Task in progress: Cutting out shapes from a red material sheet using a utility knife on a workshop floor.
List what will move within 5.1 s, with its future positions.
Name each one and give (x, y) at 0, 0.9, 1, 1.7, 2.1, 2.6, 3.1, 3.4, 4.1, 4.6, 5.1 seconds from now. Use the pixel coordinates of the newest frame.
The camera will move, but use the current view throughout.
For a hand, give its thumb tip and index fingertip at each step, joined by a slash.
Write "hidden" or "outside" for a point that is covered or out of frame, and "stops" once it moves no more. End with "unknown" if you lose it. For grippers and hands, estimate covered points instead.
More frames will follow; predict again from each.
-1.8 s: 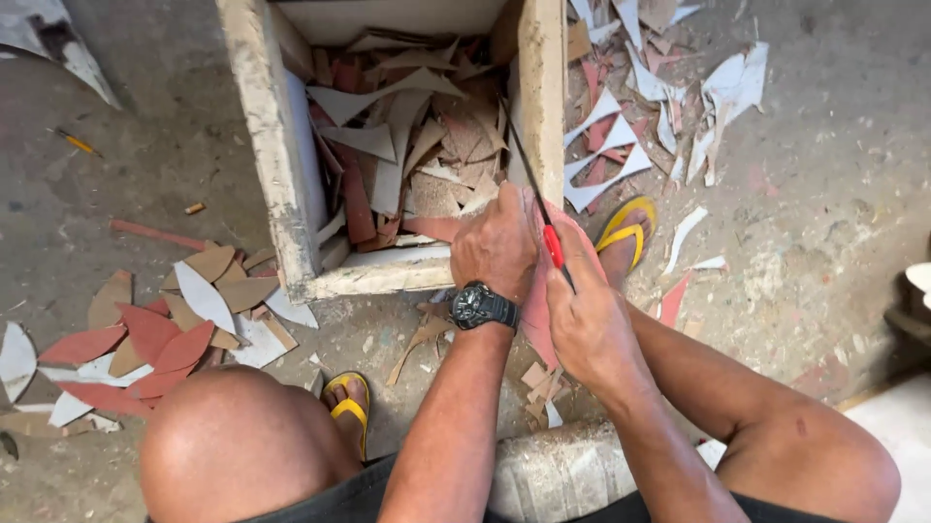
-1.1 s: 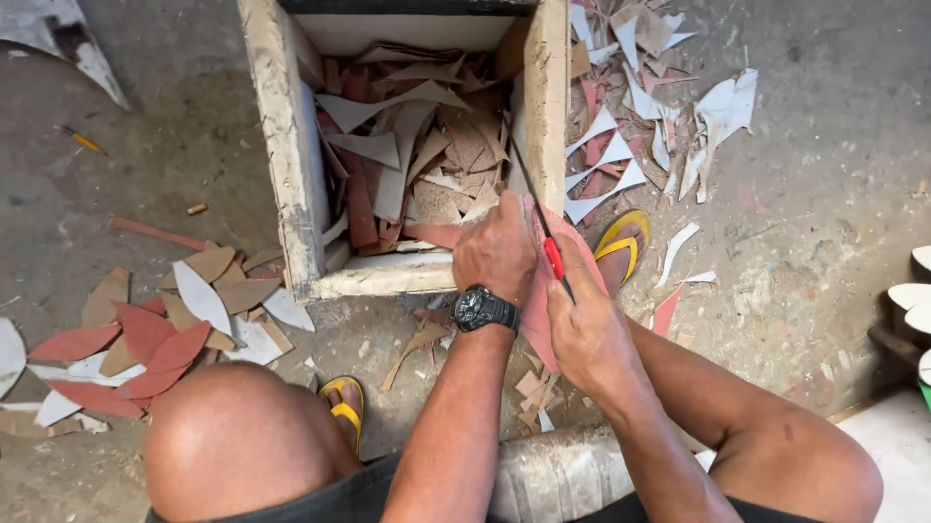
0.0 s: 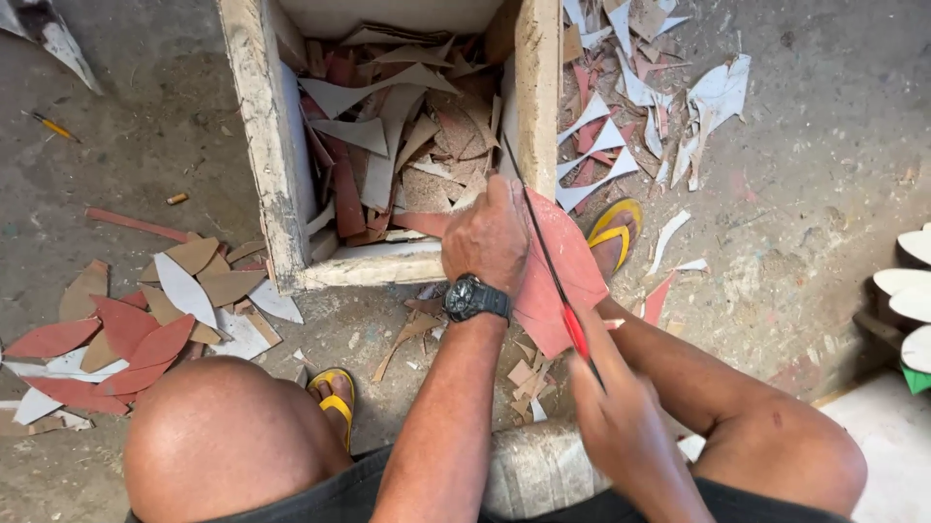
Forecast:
red-handled hand saw: (567, 309) (539, 242) (568, 300) (587, 358) (536, 242) (549, 238) (544, 223) (533, 209) (537, 185) (595, 306) (589, 353)
red material sheet: (548, 270) (530, 269) (547, 268) (538, 267) (530, 269) (542, 270) (538, 268) (536, 283) (535, 283) (546, 269) (541, 269)
left hand: (508, 185)/(503, 194) (511, 182)/(496, 198) (512, 183)/(497, 198) (511, 184)/(497, 201) (508, 183)/(500, 196) (524, 185)/(511, 198) (524, 193)/(512, 203) (527, 191)/(514, 202) (521, 190)/(507, 200) (509, 179)/(495, 197) (509, 184)/(495, 199)
right hand: (575, 356)/(573, 293) (551, 300)/(553, 244) (578, 365)/(575, 296) (605, 421)/(600, 350) (551, 289)/(545, 234) (565, 282)/(561, 231) (554, 267)/(552, 215) (537, 241)/(536, 190) (545, 222)/(552, 177) (602, 376)/(615, 307) (601, 430)/(609, 362)

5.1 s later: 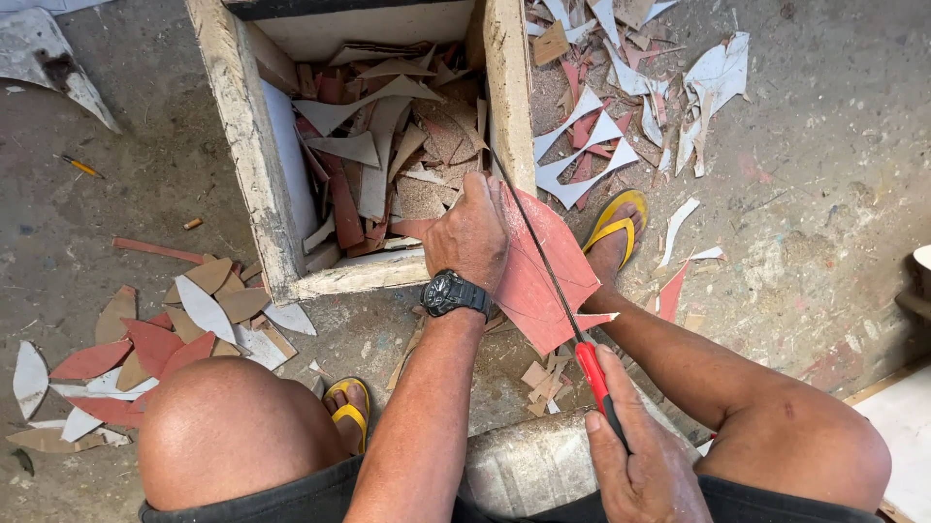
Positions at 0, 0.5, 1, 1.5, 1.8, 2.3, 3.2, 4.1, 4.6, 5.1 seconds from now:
red-handled hand saw: (583, 347) (585, 364) (556, 321) (530, 247) (592, 359) (532, 237) (529, 231) (530, 241) (535, 233) (553, 317)
red material sheet: (534, 266) (536, 263) (533, 263) (523, 256) (535, 259) (523, 253) (522, 245) (523, 248) (522, 229) (527, 249)
left hand: (496, 183)/(484, 198) (495, 178)/(484, 197) (495, 178)/(485, 197) (489, 179)/(480, 192) (490, 178)/(486, 186) (492, 166)/(481, 187) (494, 159)/(482, 181) (481, 158)/(476, 189) stops
right hand: (598, 425)/(605, 356) (605, 448)/(609, 374) (577, 396)/(575, 312) (546, 306)/(538, 244) (593, 415)/(593, 331) (534, 284)/(533, 227) (539, 301)/(546, 237) (541, 312)/(548, 243) (550, 314)/(548, 249) (557, 351)/(551, 283)

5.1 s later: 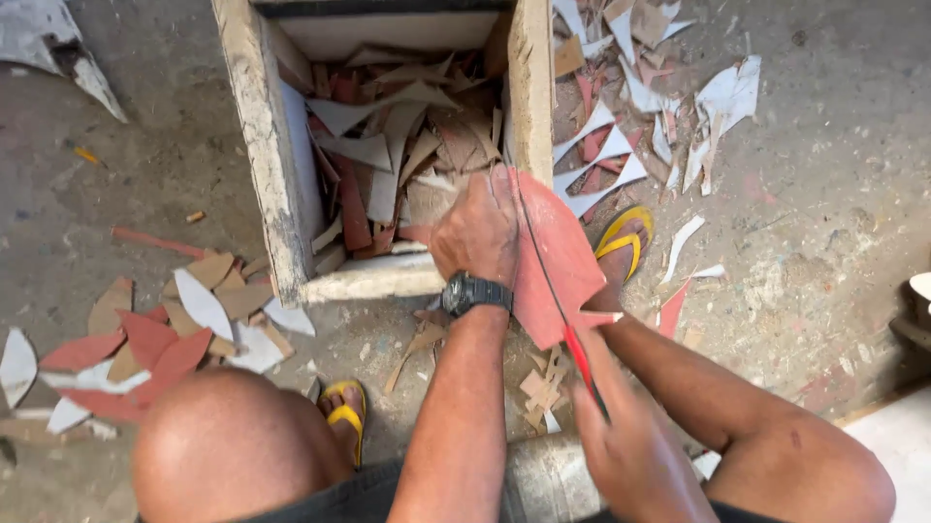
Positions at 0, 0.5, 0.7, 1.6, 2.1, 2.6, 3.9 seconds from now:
red-handled hand saw: (569, 330) (592, 355) (552, 255) (577, 304) (547, 235) (565, 269) (568, 274)
right hand: (571, 365)/(568, 296) (610, 430)/(604, 338) (565, 320)/(563, 257) (572, 335)/(565, 261) (553, 300)/(560, 238) (581, 335)/(570, 263) (568, 323)/(571, 256)

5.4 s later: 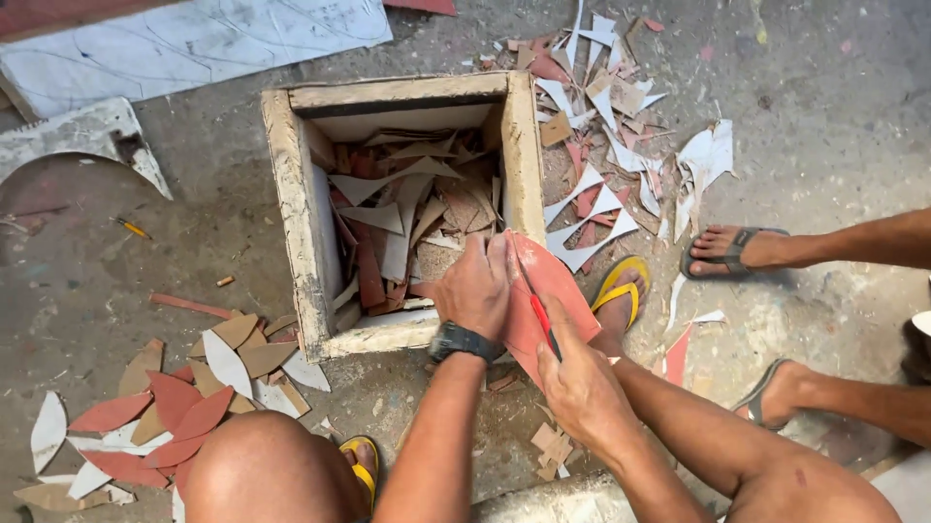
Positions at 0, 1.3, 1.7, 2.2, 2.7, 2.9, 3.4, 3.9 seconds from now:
red-handled hand saw: (534, 299) (542, 306) (534, 302) (536, 295) (548, 316) (551, 322) (551, 329) (537, 299)
right hand: (542, 352)/(549, 293) (549, 356)/(554, 304) (537, 352)/(545, 301) (544, 351)/(548, 300) (555, 383)/(562, 326) (568, 387)/(572, 328) (557, 369)/(555, 315) (546, 354)/(551, 298)

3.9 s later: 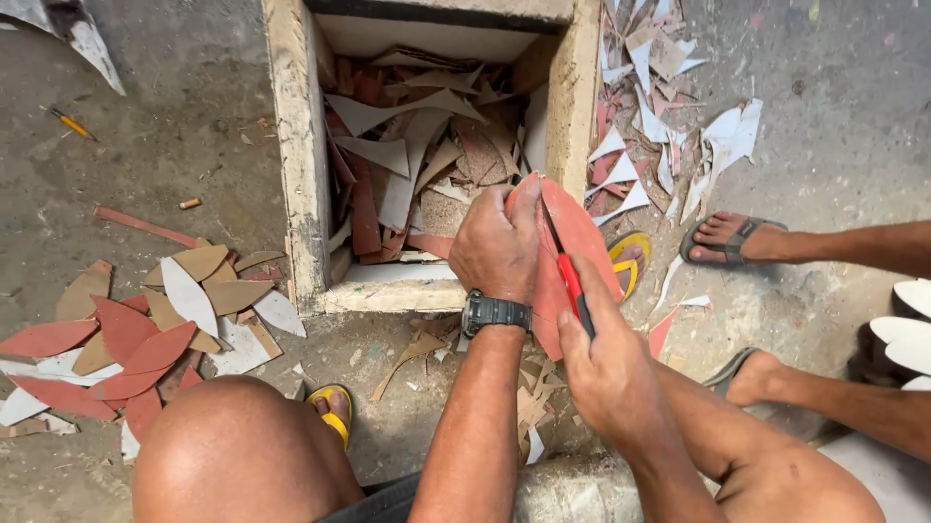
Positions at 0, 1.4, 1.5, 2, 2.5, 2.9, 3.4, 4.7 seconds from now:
red-handled hand saw: (563, 260) (576, 310) (584, 340) (553, 259) (562, 269) (578, 310) (543, 231) (571, 289)
red material sheet: (550, 266) (543, 249) (542, 248) (538, 248) (540, 246) (541, 242) (530, 242) (542, 251)
left hand: (531, 184)/(513, 197) (540, 278)/(500, 151) (546, 274)/(495, 153) (547, 273)/(492, 155) (547, 274)/(495, 158) (542, 277)/(497, 152) (523, 265)/(501, 155) (551, 272)/(495, 157)
right hand: (569, 323)/(577, 259) (585, 388)/(591, 317) (587, 395)/(592, 323) (559, 308)/(561, 244) (574, 327)/(574, 266) (590, 396)/(584, 311) (545, 278)/(556, 226) (580, 340)/(577, 275)

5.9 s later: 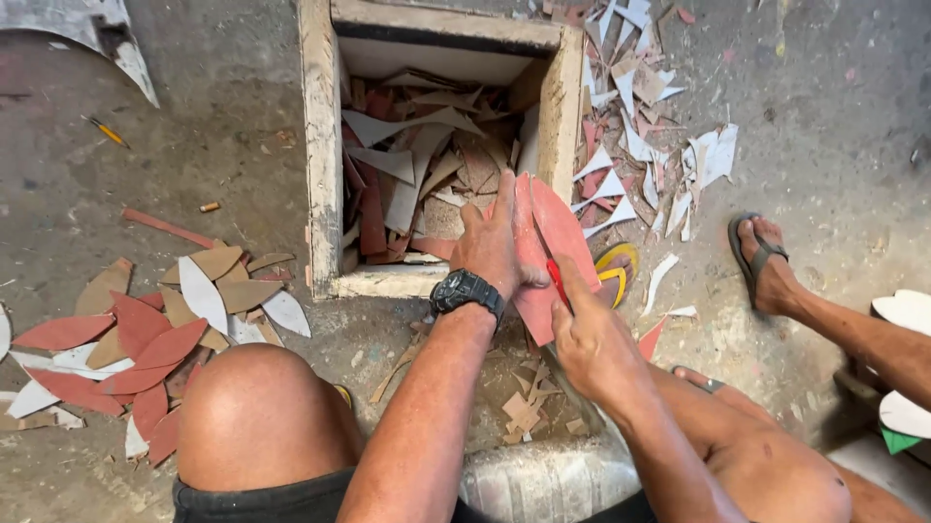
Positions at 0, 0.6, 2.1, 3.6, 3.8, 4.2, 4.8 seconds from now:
red-handled hand saw: (553, 266) (558, 281) (595, 333) (576, 291) (580, 295) (564, 295) (590, 337)
left hand: (537, 285)/(505, 170) (535, 284)/(509, 166) (541, 279)/(511, 161) (534, 275)/(515, 159) (535, 270)/(520, 159) (528, 196)/(476, 194) (525, 192)/(488, 203)
right hand: (563, 309)/(563, 257) (575, 330)/(575, 275) (610, 400)/(602, 327) (593, 343)/(589, 285) (589, 353)/(591, 288) (569, 353)/(575, 289) (602, 421)/(615, 354)

